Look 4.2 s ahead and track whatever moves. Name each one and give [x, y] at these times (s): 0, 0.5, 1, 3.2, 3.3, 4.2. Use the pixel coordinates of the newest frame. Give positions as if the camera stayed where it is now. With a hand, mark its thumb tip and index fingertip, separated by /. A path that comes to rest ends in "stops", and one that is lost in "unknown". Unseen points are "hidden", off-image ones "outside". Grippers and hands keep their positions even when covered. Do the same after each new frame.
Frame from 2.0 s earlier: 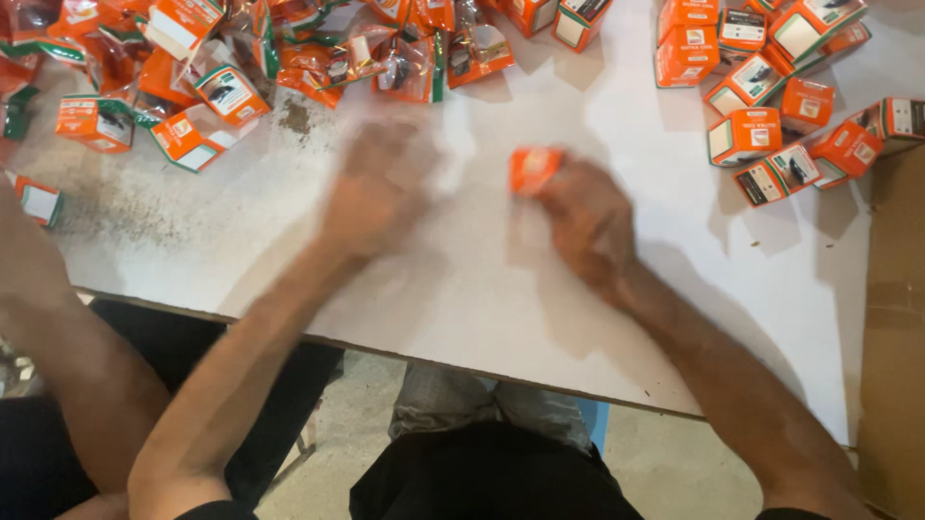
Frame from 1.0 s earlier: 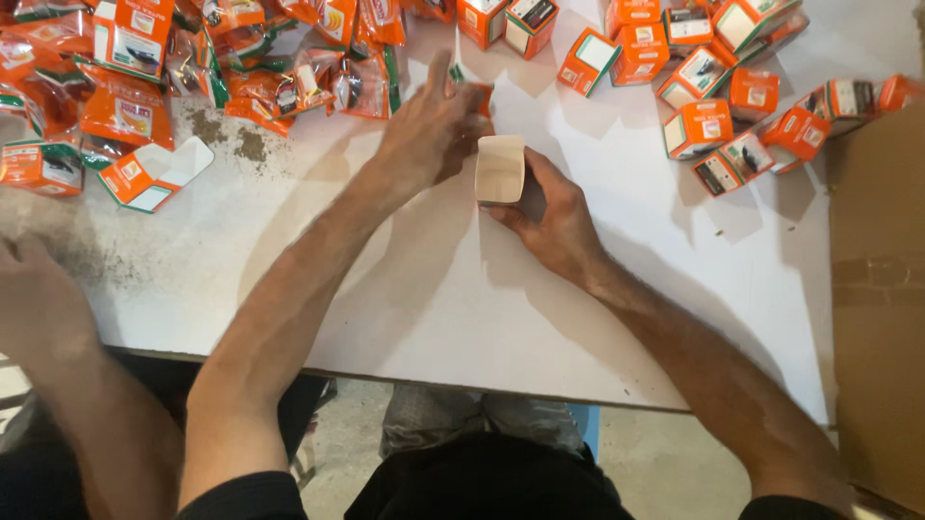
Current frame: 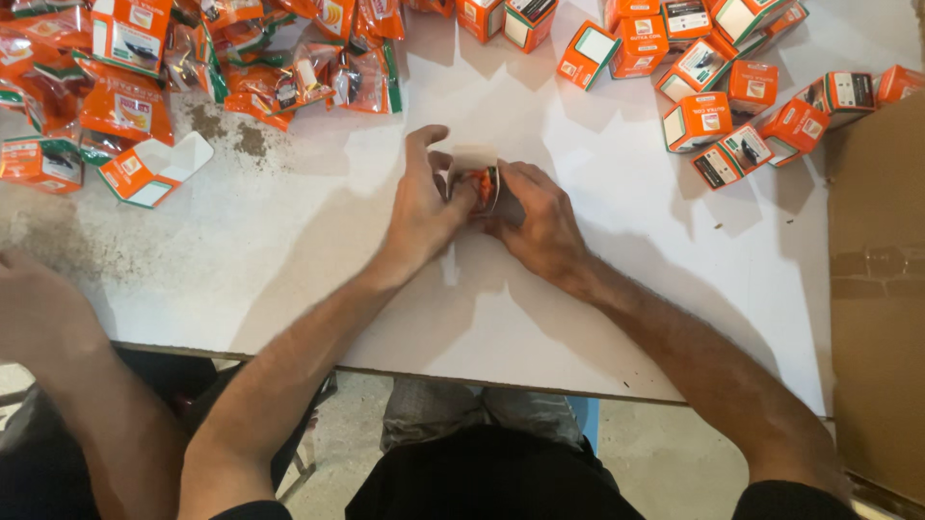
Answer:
small orange carton: [480, 192] [472, 188] [476, 202] [618, 51] stops
small orange carton: hidden hidden hidden [485, 44] [485, 44] [494, 186]
orange and green plastic packet: hidden hidden hidden [391, 108] [391, 108] [424, 116]
left hand: [464, 183]/[457, 155] [449, 173]/[459, 177] [479, 223]/[480, 196] unknown
right hand: [479, 226]/[490, 166] [482, 223]/[478, 178] [489, 220]/[507, 179] [583, 87]/[611, 37] [571, 95]/[600, 41] [499, 217]/[504, 162]

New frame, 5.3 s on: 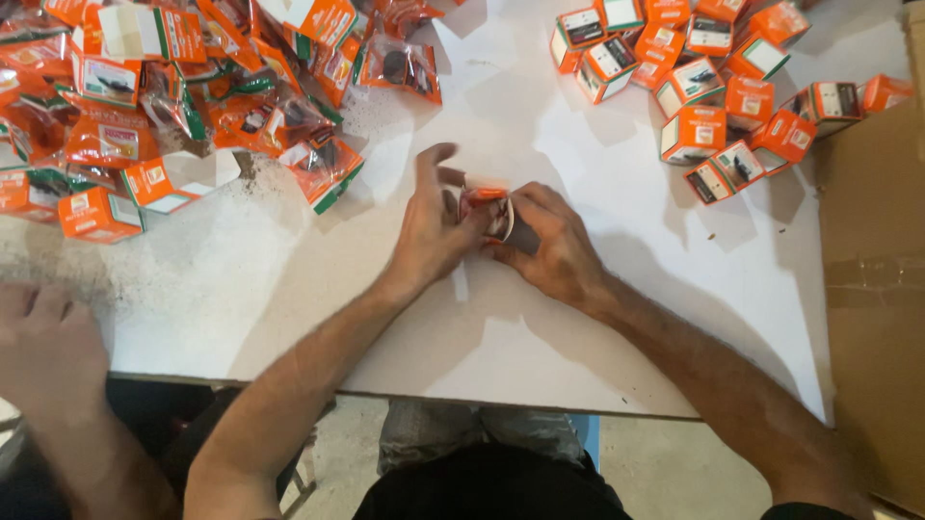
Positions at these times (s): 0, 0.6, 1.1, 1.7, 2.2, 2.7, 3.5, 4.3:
small orange carton: [491, 217] [481, 208] [491, 215] [495, 222] [493, 228] [553, 78] stops
orange and green plastic packet: [400, 66] [400, 66] [400, 66] [400, 66] [400, 66] [400, 66] [467, 170] [501, 198]
left hand: [485, 210]/[470, 175] [484, 209]/[482, 201] [491, 198]/[485, 201] [494, 249]/[494, 217] [469, 250]/[506, 228] unknown
right hand: [490, 255]/[496, 204] [500, 244]/[498, 202] [500, 247]/[516, 190] [506, 244]/[532, 210] [504, 244]/[501, 194] [510, 200]/[560, 120] [500, 239]/[505, 193] [502, 234]/[525, 166]

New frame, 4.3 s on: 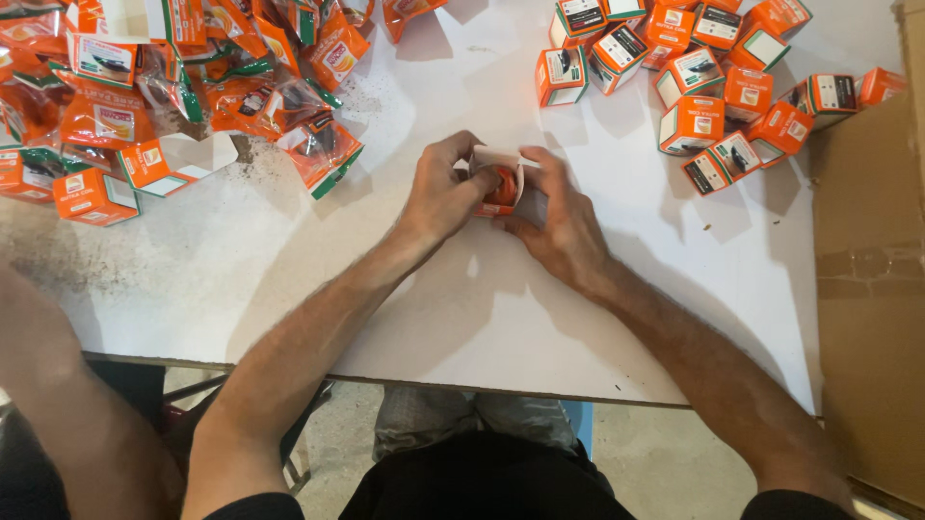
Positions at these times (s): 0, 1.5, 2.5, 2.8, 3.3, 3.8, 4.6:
small orange carton: [497, 183] [502, 196] [592, 100] stops
orange and green plastic packet: [321, 153] [321, 153] [314, 130] [401, 171] [484, 214] [481, 203] hidden
left hand: [492, 172]/[491, 170] [499, 238]/[499, 215] [329, 174]/[361, 140] [393, 183]/[403, 149] [479, 225]/[475, 201] [477, 192]/[477, 185] [480, 236]/[485, 201]
right hand: [499, 224]/[524, 155] [510, 219]/[521, 169] [473, 235]/[480, 184] [481, 241]/[486, 195] [478, 239]/[484, 186] [483, 238]/[498, 180] [486, 229]/[510, 195]

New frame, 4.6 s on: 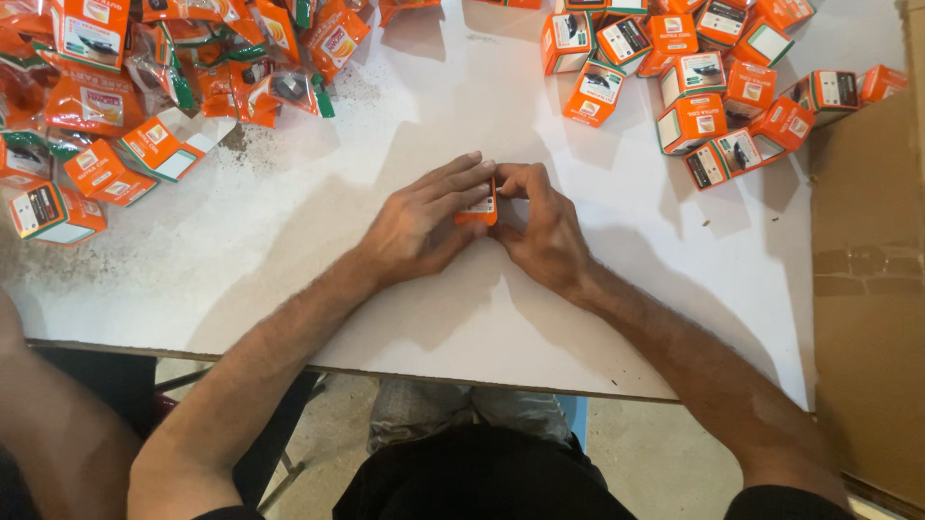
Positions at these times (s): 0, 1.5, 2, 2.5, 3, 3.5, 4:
small orange carton: [477, 205] outside stops
small orange carton: hidden [554, 13] [508, 139] [505, 190] [488, 182] stops
orange and green plastic packet: [409, 7] [409, 7] outside [481, 182] [491, 193] [490, 182] hidden
left hand: [477, 229]/[484, 194] [541, 10]/outside [420, 16]/outside [479, 195]/[469, 196] [495, 206]/[495, 174] [483, 174]/[468, 178] [479, 169]/[482, 162]
right hand: [484, 223]/[508, 188] [612, 16]/[601, 8] [509, 167]/[517, 118] [493, 219]/[492, 174] [490, 221]/[488, 178] [500, 222]/[504, 160] [498, 220]/[491, 177]

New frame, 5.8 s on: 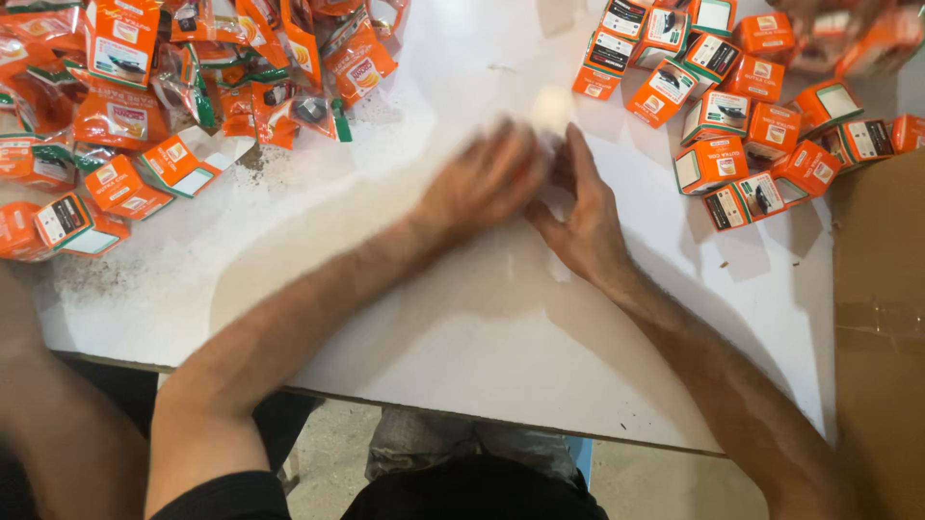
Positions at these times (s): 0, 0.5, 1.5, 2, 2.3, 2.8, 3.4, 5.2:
small orange carton: [549, 142] [485, 230] [493, 211] [487, 207] [487, 202] [487, 216] [486, 224] hidden
orange and green plastic packet: [321, 116] [340, 132] [493, 213] [489, 212] hidden hidden hidden hidden
left hand: [510, 156]/[538, 115] [351, 161]/[346, 105] [492, 223]/[498, 207] [494, 209]/[491, 195] [487, 209]/[495, 188] [483, 208]/[493, 186] [480, 249]/[489, 215] [588, 36]/outside
right hand: [527, 204]/[569, 131] [526, 246]/[527, 150] [488, 250]/[494, 200] [493, 254]/[500, 193] [498, 246]/[498, 196] [496, 244]/[511, 218] [499, 247]/[514, 217] [567, 167]/[648, 112]

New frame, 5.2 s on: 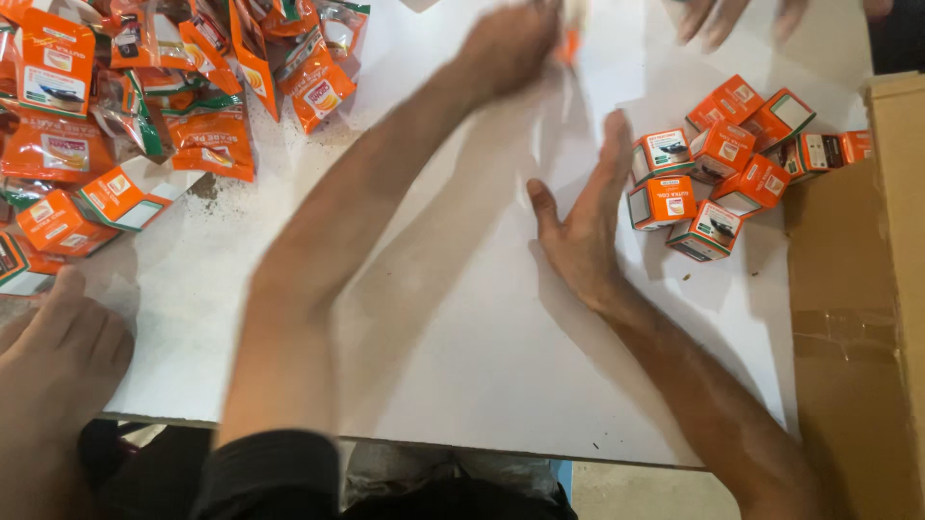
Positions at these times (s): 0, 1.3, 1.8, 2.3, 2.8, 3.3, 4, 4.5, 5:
small orange carton: [567, 40] [471, 216] [468, 215] [466, 219] [471, 223] [476, 213] [519, 145] stops
small orange carton: [127, 196] [127, 196] [127, 196] [127, 196] [127, 196] [127, 196] [448, 227] [454, 226] [485, 238]
orange and green plastic packet: [318, 88] [469, 235] [472, 226] [460, 234] hidden hidden hidden hidden hidden
orange and green plastic packet: [211, 142] [211, 142] [211, 142] [211, 142] [211, 142] [211, 142] [211, 142] [311, 169] [459, 244]
left hand: [548, 52]/[549, 17] [468, 238]/[473, 215] [465, 208]/[457, 195] [460, 208]/[461, 210] [463, 257]/[466, 220] [470, 256]/[487, 234] [447, 283]/[452, 226] [320, 187]/[317, 158] [458, 250]/[466, 216]
right hand: [532, 183]/[607, 128] [472, 259]/[475, 207] [474, 255]/[497, 189] [470, 253]/[481, 219] [477, 244]/[494, 208] [484, 246]/[491, 235] [463, 263]/[462, 208] [462, 258]/[476, 191] [468, 256]/[475, 210]

